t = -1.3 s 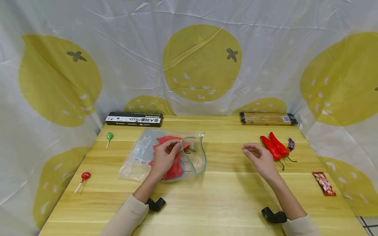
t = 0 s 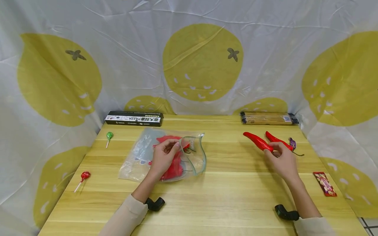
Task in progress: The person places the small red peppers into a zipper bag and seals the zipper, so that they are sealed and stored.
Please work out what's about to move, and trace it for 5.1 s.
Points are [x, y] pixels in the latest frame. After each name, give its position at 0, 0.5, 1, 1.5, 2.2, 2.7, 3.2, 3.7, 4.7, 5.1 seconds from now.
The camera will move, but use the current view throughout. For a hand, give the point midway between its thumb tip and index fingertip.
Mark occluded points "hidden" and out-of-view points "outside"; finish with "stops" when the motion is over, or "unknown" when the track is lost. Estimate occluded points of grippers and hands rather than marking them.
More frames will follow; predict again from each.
red chili pepper: [259, 142] [206, 155] [190, 158] [184, 159] [185, 161] [184, 160] hidden hidden hidden hidden
right hand: [263, 148] [215, 155] [194, 157] [194, 153] [208, 159] [208, 157] [192, 155] [233, 144] [280, 146] [275, 145]

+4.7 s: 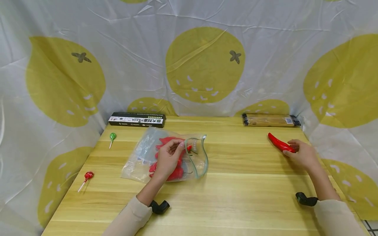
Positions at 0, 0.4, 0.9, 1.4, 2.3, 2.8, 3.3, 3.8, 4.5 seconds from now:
clear zipper bag: [165, 155] [166, 155] [165, 155] [165, 155] [165, 155] [165, 155] [165, 155] [166, 155] [195, 154]
red chili pepper: [282, 144] [278, 143] [223, 152] [197, 150] [191, 151] [189, 151] [183, 150] hidden hidden
right hand: [282, 147] [277, 147] [231, 154] [204, 152] [206, 149] [206, 152] [195, 151] [202, 164] [221, 132]

